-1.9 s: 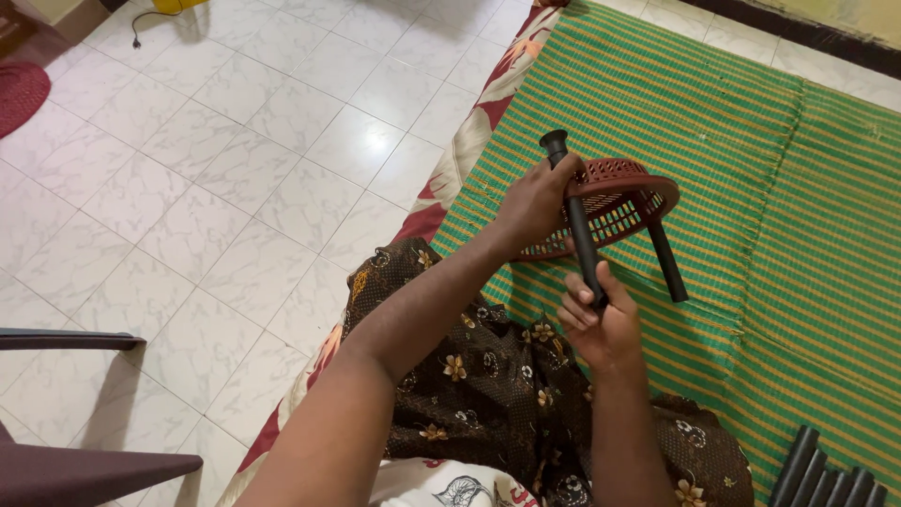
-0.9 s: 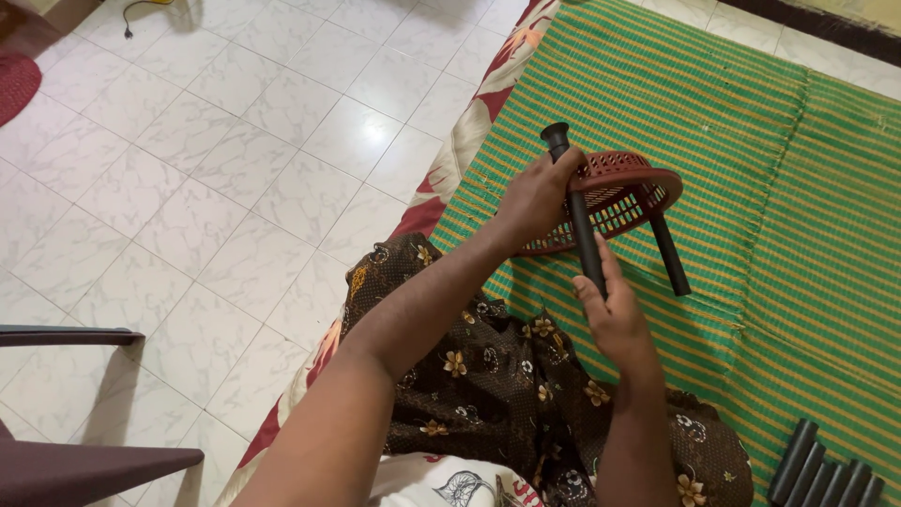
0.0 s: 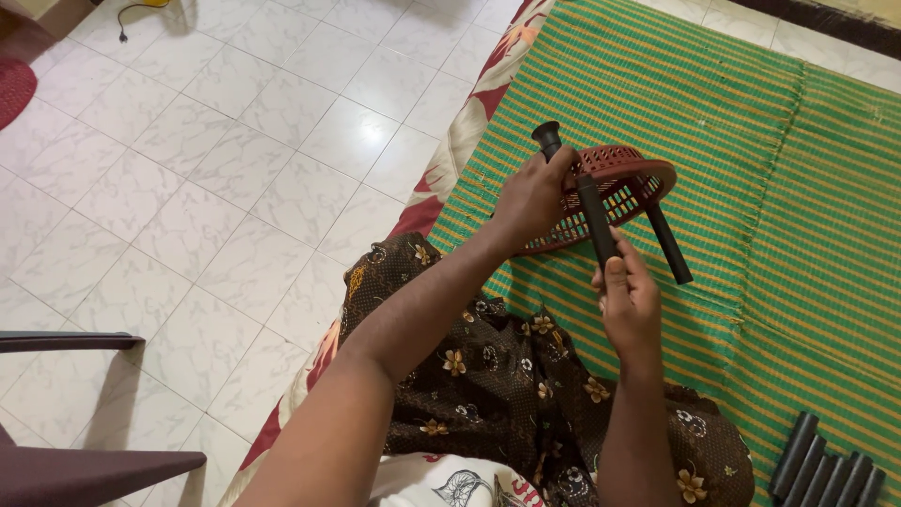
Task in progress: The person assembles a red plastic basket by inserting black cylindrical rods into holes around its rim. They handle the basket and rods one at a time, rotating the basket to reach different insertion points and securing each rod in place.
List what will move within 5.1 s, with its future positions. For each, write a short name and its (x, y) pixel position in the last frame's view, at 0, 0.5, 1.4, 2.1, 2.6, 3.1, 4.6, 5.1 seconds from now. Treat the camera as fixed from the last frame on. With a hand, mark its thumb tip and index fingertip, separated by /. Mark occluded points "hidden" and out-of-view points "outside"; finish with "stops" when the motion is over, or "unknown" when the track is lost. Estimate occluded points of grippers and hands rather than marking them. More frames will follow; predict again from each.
red plastic basket: (602, 196) (601, 196) (598, 197) (611, 191) (635, 186) (638, 202) (658, 184) (664, 183)
black cylindrical rod: (598, 230) (602, 236) (616, 241) (682, 302) (892, 453) outside stops
black cylindrical rod: (669, 242) (671, 243) (666, 237) (677, 231) (739, 227) (715, 246) (682, 251) (647, 249)
short black flared foot: hidden hidden hidden (648, 156) (713, 144) (732, 169) (707, 139) (663, 136)
left hand: (560, 190)/(572, 164) (564, 195)/(574, 163) (568, 201)/(574, 165) (586, 208)/(585, 182) (594, 213)/(589, 184) (590, 230)/(590, 197) (581, 223)/(579, 167) (619, 232)/(642, 182)
right hand: (604, 258)/(610, 229) (608, 264)/(622, 248) (634, 259)/(649, 243) (700, 325)/(724, 315) (871, 427)/outside (733, 263)/(731, 251) (690, 287)/(663, 248) (649, 298)/(626, 248)

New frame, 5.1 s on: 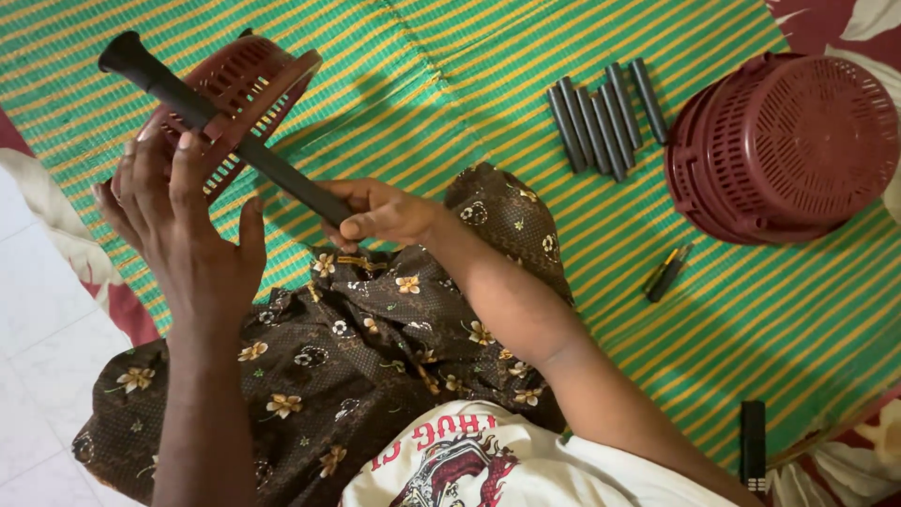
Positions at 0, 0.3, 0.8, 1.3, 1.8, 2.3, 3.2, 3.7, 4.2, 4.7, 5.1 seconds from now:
red plastic basket: (225, 113) (225, 124) (155, 195) (195, 210) (193, 195) (186, 201) (186, 202) (183, 201) (179, 201) (188, 197) (187, 197)
black cylindrical rod: (300, 184) (302, 192) (302, 191) (292, 158) (300, 149) (299, 136) (296, 137) (291, 141) (287, 142) (286, 149) (291, 147)
short black flared foot: (148, 72) (140, 80) (138, 95) (167, 92) (188, 73) (160, 74) (146, 75) (142, 76) (132, 79) stops
left hand: (257, 199)/(189, 149) (237, 185)/(190, 124) (197, 174)/(188, 97) (241, 136)/(221, 108) (260, 114)/(235, 90) (245, 107)/(207, 92) (232, 115)/(195, 79) (224, 113)/(193, 80) (223, 119)/(198, 83) (209, 101)/(206, 82) (204, 101)/(202, 82)
right hand: (346, 230)/(291, 195) (352, 236)/(295, 204) (333, 218)/(284, 188) (300, 169)/(289, 164) (297, 179)/(301, 133) (323, 154)/(325, 146) (320, 148)/(315, 133) (319, 149)/(308, 131) (321, 146)/(300, 128) (313, 159)/(300, 130) (309, 173)/(305, 126)

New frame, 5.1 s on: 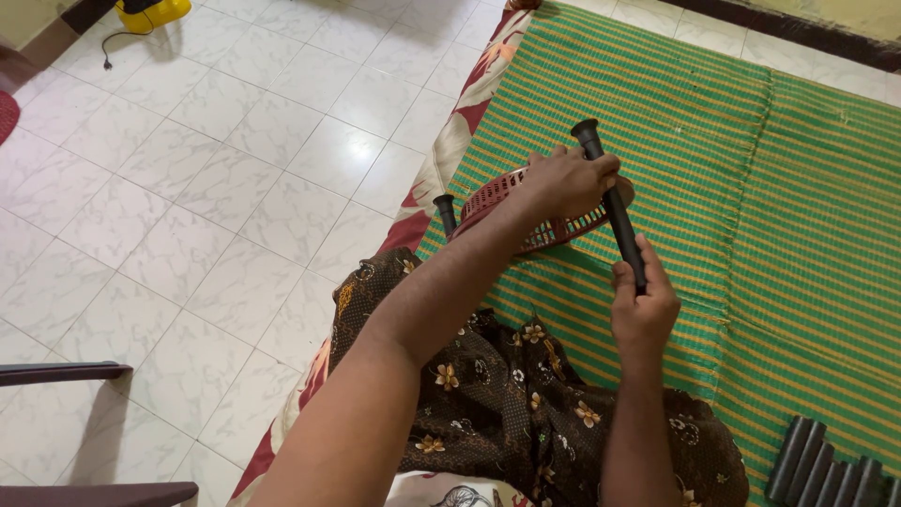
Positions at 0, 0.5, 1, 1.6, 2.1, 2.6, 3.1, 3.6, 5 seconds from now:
black cylindrical rod: (626, 241) (626, 240) (624, 239) (625, 238) (621, 240) (621, 241) (623, 242) (616, 242) (741, 316)
short black flared foot: (590, 141) (588, 140) (587, 140) (588, 139) (590, 138) (589, 140) (587, 141) (586, 141) (607, 149)
left hand: (612, 180)/(615, 170) (610, 179)/(613, 166) (611, 178)/(613, 167) (610, 179)/(611, 168) (611, 178)/(612, 167) (611, 179)/(612, 166) (610, 179)/(611, 169) (610, 180)/(611, 168) (608, 216)/(633, 192)
right hand: (622, 263)/(645, 238) (634, 261)/(646, 237) (632, 261)/(640, 235) (651, 256)/(624, 244) (642, 256)/(628, 237) (651, 255)/(620, 240) (653, 256)/(624, 235) (621, 262)/(630, 237) (726, 343)/(754, 323)

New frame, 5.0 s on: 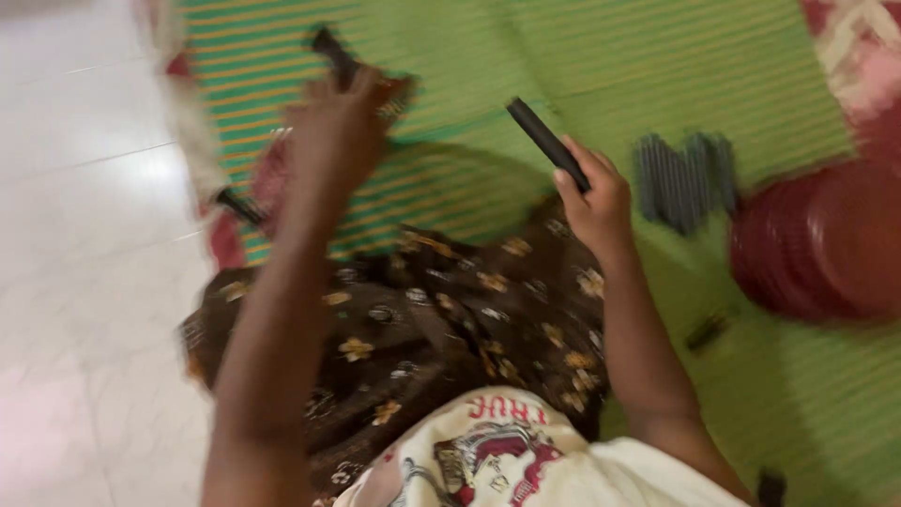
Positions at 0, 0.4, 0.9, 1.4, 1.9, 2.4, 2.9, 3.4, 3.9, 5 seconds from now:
red plastic basket: (321, 152) (338, 148) (336, 131) (336, 224) (384, 229) (355, 130) (368, 119) (364, 124) (361, 127) (419, 158)
black cylindrical rod: (549, 145) (728, 166) hidden hidden hidden (739, 196) stops
short black flared foot: (334, 54) (342, 61) (238, 65) (422, 188) (435, 196) (371, 154) (383, 174) (382, 173) (386, 172) (456, 126)
left hand: (388, 123)/(392, 84) (383, 126)/(385, 85) (306, 145)/(308, 88) (386, 221)/(420, 209) (374, 177)/(359, 128) (332, 160)/(317, 120) (337, 157)/(325, 136) (331, 161)/(347, 160) (331, 160)/(348, 165) (425, 81)/(416, 132)
right hand: (558, 170)/(568, 138) (716, 164)/(742, 142) (620, 161)/(636, 135) (449, 170)/(435, 100) (427, 186)/(422, 158) (400, 153)/(383, 131) (409, 165)/(378, 187) (383, 188)/(391, 194) (398, 186)/(401, 171) (463, 140)/(463, 118)

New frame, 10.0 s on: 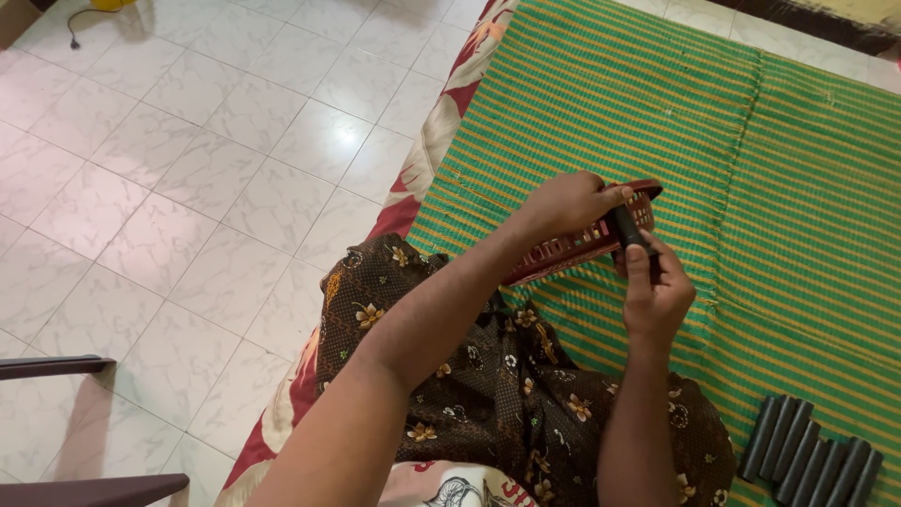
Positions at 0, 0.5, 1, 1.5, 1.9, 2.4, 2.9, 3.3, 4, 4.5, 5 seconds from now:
right hand: (634, 249)/(643, 233) (614, 251)/(642, 234) (619, 253)/(651, 230) (634, 251)/(640, 235) (631, 252)/(638, 236) (638, 251)/(646, 235) (623, 254)/(644, 234) (615, 257)/(648, 233) (623, 256)/(652, 234) (628, 252)/(643, 231) (617, 261)/(649, 234)

